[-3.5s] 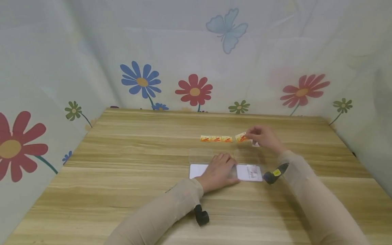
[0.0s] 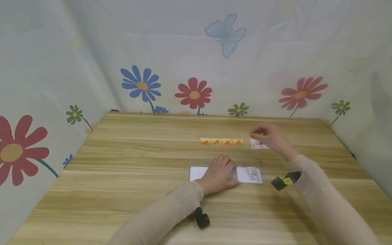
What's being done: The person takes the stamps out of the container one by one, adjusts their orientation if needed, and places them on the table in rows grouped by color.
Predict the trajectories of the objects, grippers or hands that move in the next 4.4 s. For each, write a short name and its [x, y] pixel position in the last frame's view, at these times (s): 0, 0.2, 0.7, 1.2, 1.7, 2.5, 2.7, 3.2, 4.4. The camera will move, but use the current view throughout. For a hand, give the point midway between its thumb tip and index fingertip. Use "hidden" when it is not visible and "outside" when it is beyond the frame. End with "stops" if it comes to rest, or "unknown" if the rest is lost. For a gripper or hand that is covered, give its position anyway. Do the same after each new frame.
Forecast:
right hand: [246, 135] [248, 136] [249, 143] [249, 151] [249, 158] [249, 165] [249, 167] [249, 168] [251, 165]

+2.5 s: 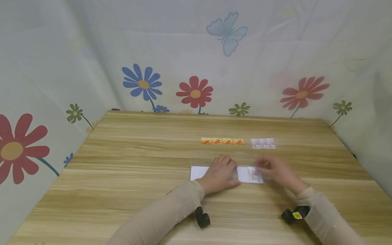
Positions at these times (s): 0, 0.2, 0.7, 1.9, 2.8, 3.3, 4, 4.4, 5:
pale pink stamp: [255, 174] [255, 174] [255, 174] [256, 172] [260, 164] [264, 158] [268, 152] [271, 147] [273, 143]
right hand: [250, 165] [250, 166] [250, 168] [252, 165] [257, 156] [260, 151] [263, 144] [266, 139] [267, 135]

